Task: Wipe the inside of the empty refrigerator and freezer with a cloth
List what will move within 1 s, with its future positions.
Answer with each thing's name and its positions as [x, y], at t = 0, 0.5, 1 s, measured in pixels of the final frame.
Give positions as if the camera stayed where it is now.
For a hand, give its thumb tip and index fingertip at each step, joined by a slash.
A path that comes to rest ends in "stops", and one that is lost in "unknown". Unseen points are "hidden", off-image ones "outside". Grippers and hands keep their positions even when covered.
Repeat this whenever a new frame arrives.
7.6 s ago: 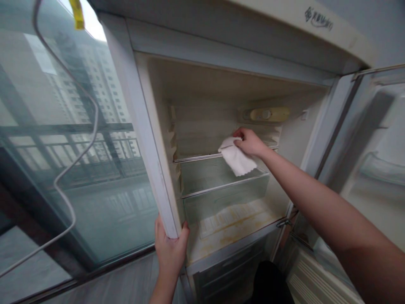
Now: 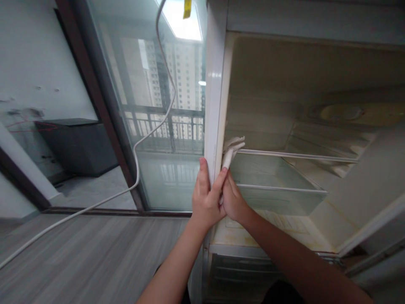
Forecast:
white cloth: [230, 153] [230, 161] [230, 169]
left hand: [225, 191]/[226, 171] [216, 201]/[232, 179] [219, 198]/[233, 178]

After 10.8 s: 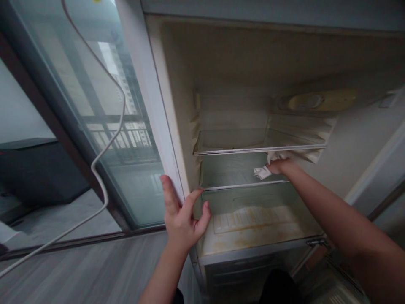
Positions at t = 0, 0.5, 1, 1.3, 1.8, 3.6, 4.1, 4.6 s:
white cloth: [267, 166] [238, 186] [212, 183] [214, 169] [266, 167] hidden hidden [298, 175]
right hand: [264, 166]/[267, 165] [224, 189]/[240, 179] [203, 177]/[201, 170] [209, 164]/[210, 157] [263, 166]/[264, 164] unknown

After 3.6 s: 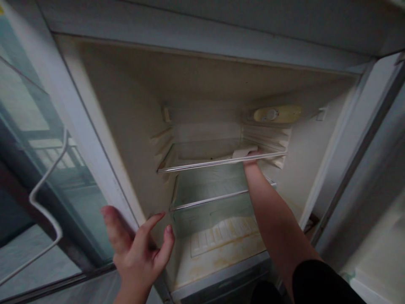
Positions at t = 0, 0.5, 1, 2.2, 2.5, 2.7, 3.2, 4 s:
white cloth: hidden hidden [269, 182] [243, 166] [250, 176] [261, 185] [285, 184] [297, 181]
left hand: [167, 224]/[165, 216] [170, 225]/[167, 212] [171, 228]/[168, 217] [154, 249]/[168, 223] [170, 231]/[170, 222] stops

